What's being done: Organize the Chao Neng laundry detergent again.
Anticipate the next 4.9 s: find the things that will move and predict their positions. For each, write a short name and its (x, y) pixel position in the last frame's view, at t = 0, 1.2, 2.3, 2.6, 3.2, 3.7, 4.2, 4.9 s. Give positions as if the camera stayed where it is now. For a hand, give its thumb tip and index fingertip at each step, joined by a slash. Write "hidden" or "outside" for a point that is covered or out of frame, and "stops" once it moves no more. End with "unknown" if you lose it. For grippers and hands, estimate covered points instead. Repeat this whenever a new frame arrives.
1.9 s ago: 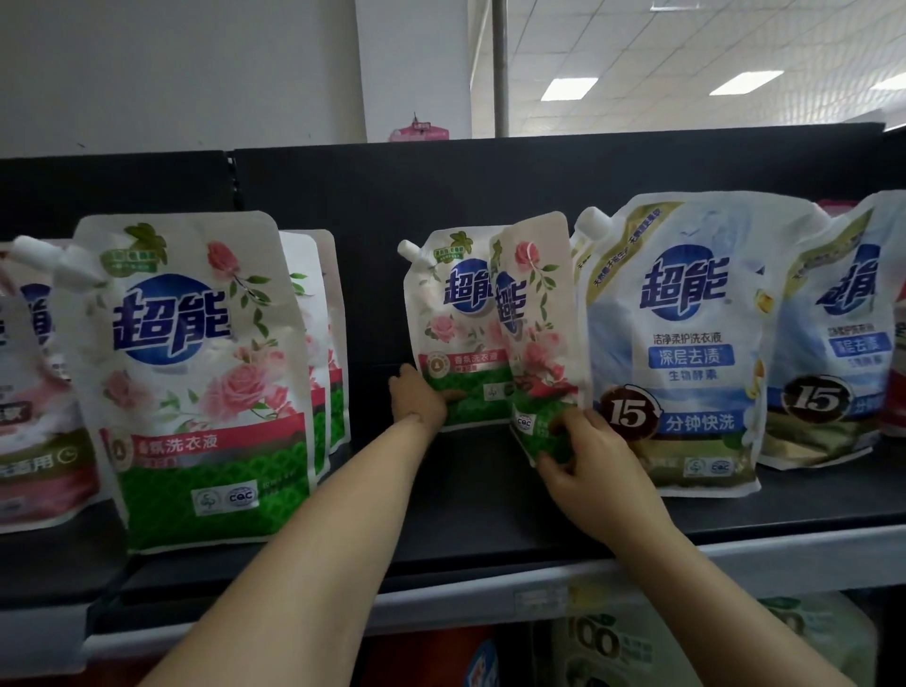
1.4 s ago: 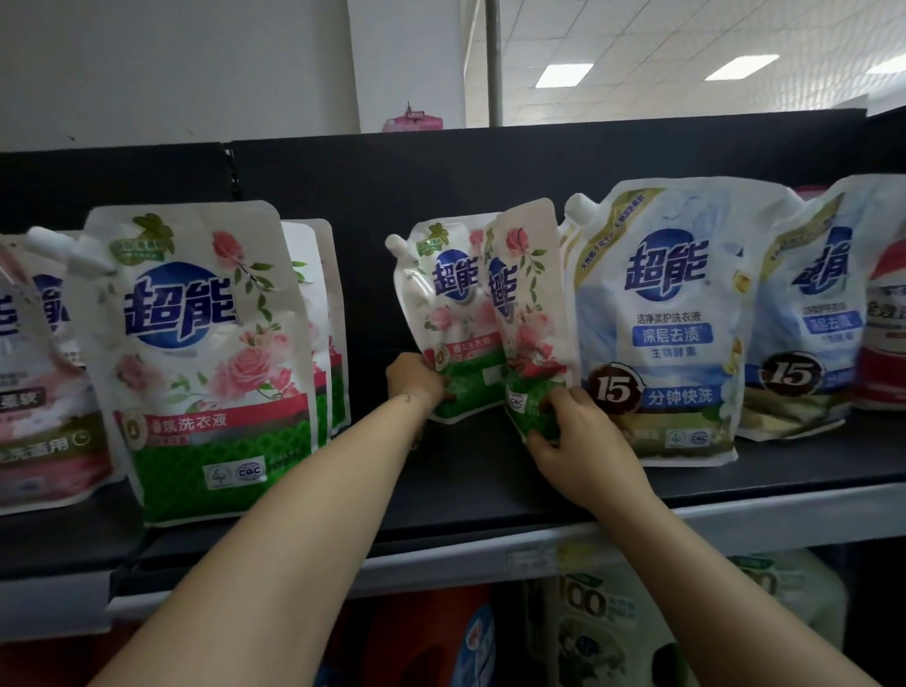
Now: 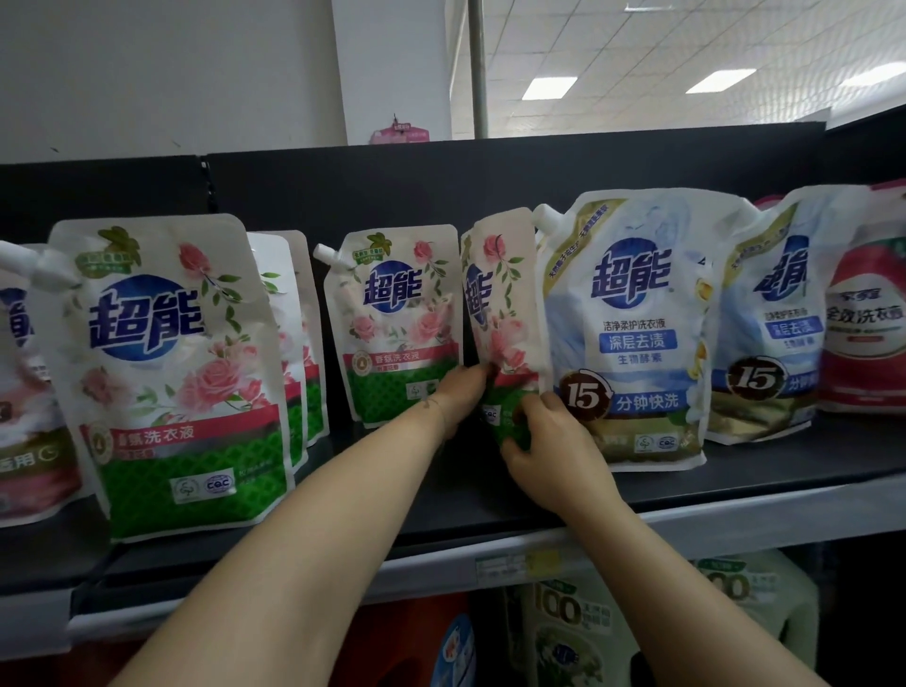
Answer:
rose-print green and white Chao Neng pouch: (504, 326) (510, 331) (386, 332) (382, 324) (415, 321) stops
blue and white Chao Neng pouch: (634, 331) (634, 331) (634, 331) (634, 331) (634, 331) (641, 330) (633, 328) (613, 326)
left hand: (503, 360)/(495, 367) (506, 355)/(507, 363) (385, 425)/(386, 379) (383, 417)/(382, 372) (447, 418)/(445, 414) (598, 435)/(588, 370) (644, 417)/(567, 365) (569, 367)/(561, 360)
right hand: (502, 432)/(514, 410) (490, 442)/(503, 406) (422, 438)/(415, 410) (427, 428)/(411, 390) (453, 435)/(445, 421) (581, 439)/(607, 426) (632, 421)/(640, 392) (614, 426)/(632, 395)

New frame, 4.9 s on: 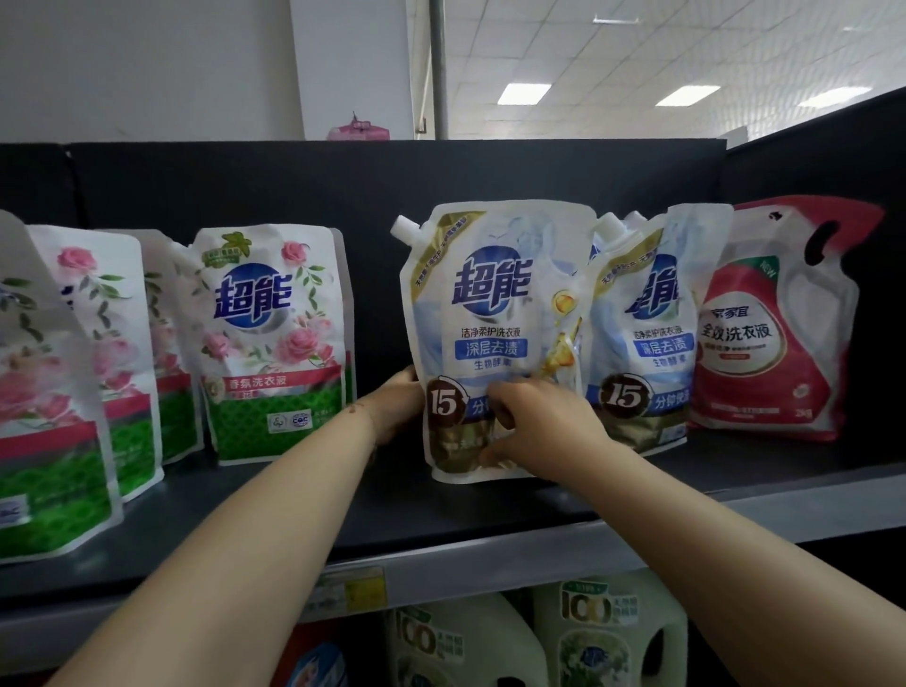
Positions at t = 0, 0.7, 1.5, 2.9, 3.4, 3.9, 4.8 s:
blue and white Chao Neng pouch: (493, 340) (498, 342) (475, 340) (347, 368) (349, 375) (352, 375) (411, 372)
blue and white Chao Neng pouch: (409, 337) (409, 337) (409, 337) (481, 320) (477, 320) (460, 308) hidden
left hand: (455, 380)/(453, 372) (416, 361)/(419, 384) (416, 320)/(434, 336) (272, 356)/(274, 380) (268, 359)/(273, 376) (271, 354)/(274, 377) (323, 340)/(304, 364)
right hand: (479, 446)/(496, 414) (483, 448)/(510, 423) (422, 432)/(460, 396) (458, 371)/(471, 369) (461, 356)/(480, 305) (406, 371)/(404, 366) (444, 387)/(454, 372)

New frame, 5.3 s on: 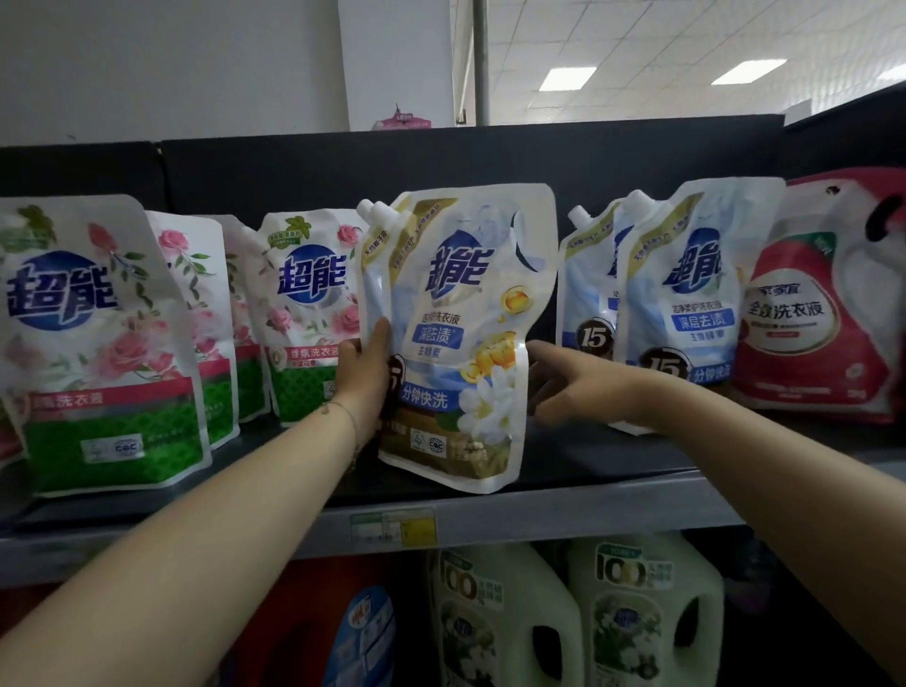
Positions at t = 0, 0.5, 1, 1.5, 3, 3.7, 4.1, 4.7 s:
blue and white Chao Neng pouch: (457, 337) (466, 334) (496, 321) (495, 324) (479, 321) (463, 320) stops
blue and white Chao Neng pouch: (692, 306) (692, 306) (692, 306) (692, 306) (692, 306) (692, 306) (692, 308) (646, 312)
left hand: (387, 314)/(381, 336) (403, 310)/(395, 338) (422, 312)/(429, 322) (476, 369)/(442, 352) (505, 422)/(485, 304) (500, 429)/(478, 307) (601, 393)/(590, 364) (637, 298)/(602, 319)
right hand: (529, 423)/(494, 366) (468, 405)/(482, 364) (515, 385)/(516, 354) (502, 393)/(530, 345) (510, 415)/(531, 299) (510, 424)/(501, 307) (598, 368)/(607, 353) (682, 361)/(709, 338)

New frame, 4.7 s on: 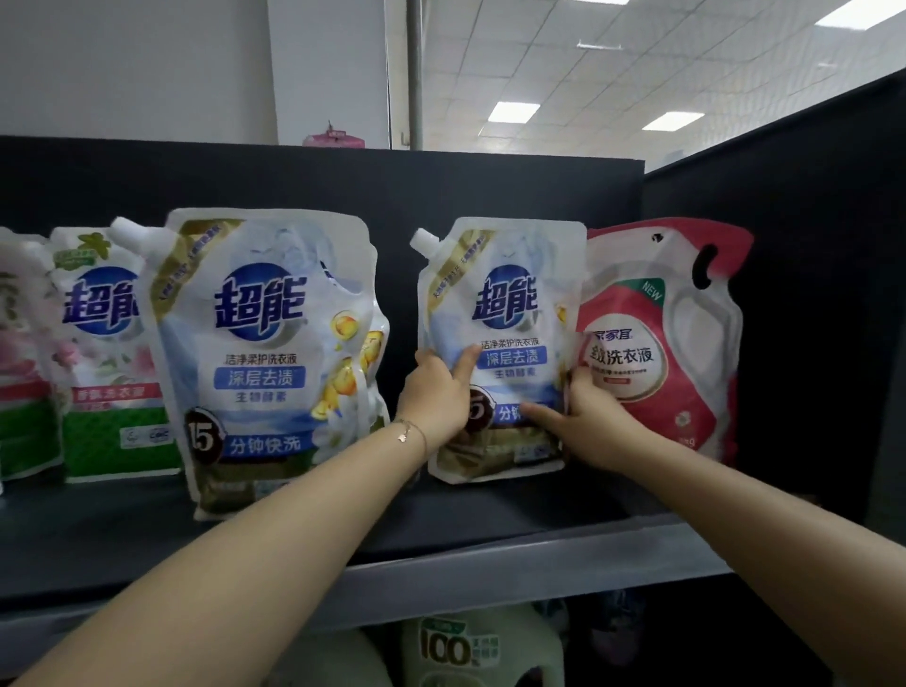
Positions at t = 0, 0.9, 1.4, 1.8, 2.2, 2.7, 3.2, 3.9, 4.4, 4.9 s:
blue and white Chao Neng pouch: (505, 350) (465, 350) (457, 346) (457, 348) (461, 346) stops
red and white detergent pouch with handle: (655, 340) (655, 340) (655, 340) (655, 340) (655, 340) (642, 340) (645, 338) (632, 340) (616, 341) (611, 340)
left hand: (474, 339)/(447, 359) (422, 342)/(403, 355) (411, 333)/(395, 348) (414, 342)/(384, 365) (453, 375)/(412, 365) (576, 390)/(564, 377) (559, 369)/(540, 367) (567, 342)/(554, 352) (554, 367)/(541, 360) (572, 408)/(540, 372)
right hand: (522, 406)/(558, 380) (478, 421)/(478, 376) (464, 403)/(478, 364) (458, 403)/(489, 370) (491, 407)/(514, 403) (623, 404)/(659, 327) (605, 439)/(648, 313) (629, 441)/(657, 312) (600, 444)/(640, 316) (598, 415)/(625, 317)

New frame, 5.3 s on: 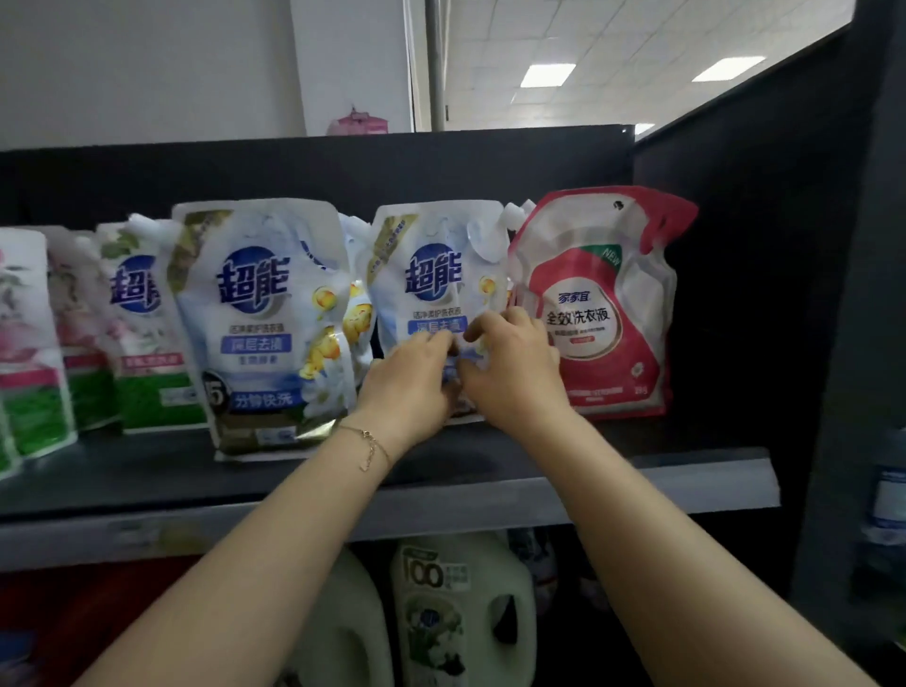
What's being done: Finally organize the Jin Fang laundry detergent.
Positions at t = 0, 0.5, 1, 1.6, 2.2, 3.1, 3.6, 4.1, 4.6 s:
left hand: (457, 375)/(457, 352) (186, 509)/(185, 458) outside unknown
right hand: (465, 356)/(467, 331) (172, 470)/(193, 434) outside outside unknown

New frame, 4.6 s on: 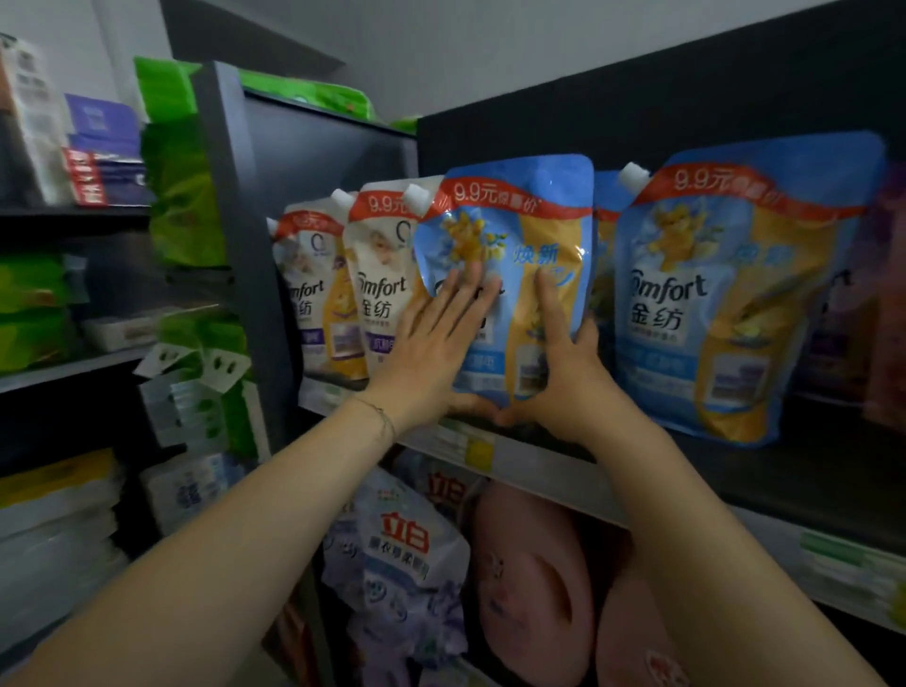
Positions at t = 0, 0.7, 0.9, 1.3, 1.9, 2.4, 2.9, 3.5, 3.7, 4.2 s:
blue Comfort Jin Fang pouch: (505, 283) (491, 288) (488, 288) stops
blue Comfort Jin Fang pouch: (729, 286) (729, 286) (729, 286) (712, 289) (685, 286) (738, 293) (752, 294) (694, 290) (698, 289) (690, 295)
left hand: (510, 400)/(491, 276) (494, 413)/(492, 284) (522, 360)/(512, 290) (687, 337)/(627, 304) (666, 306)/(578, 318) (746, 320)/(662, 314) (767, 330)/(698, 315) (693, 313)/(616, 328) (656, 328)/(587, 343) (768, 401)/(753, 391)
right hand: (488, 411)/(549, 263) (487, 418)/(522, 264) (517, 393)/(551, 271) (712, 320)/(841, 314) (624, 295)/(738, 298) (714, 283)/(812, 310) (724, 293)/(756, 302) (676, 279)/(774, 320) (662, 292)/(783, 328) (780, 400)/(836, 419)

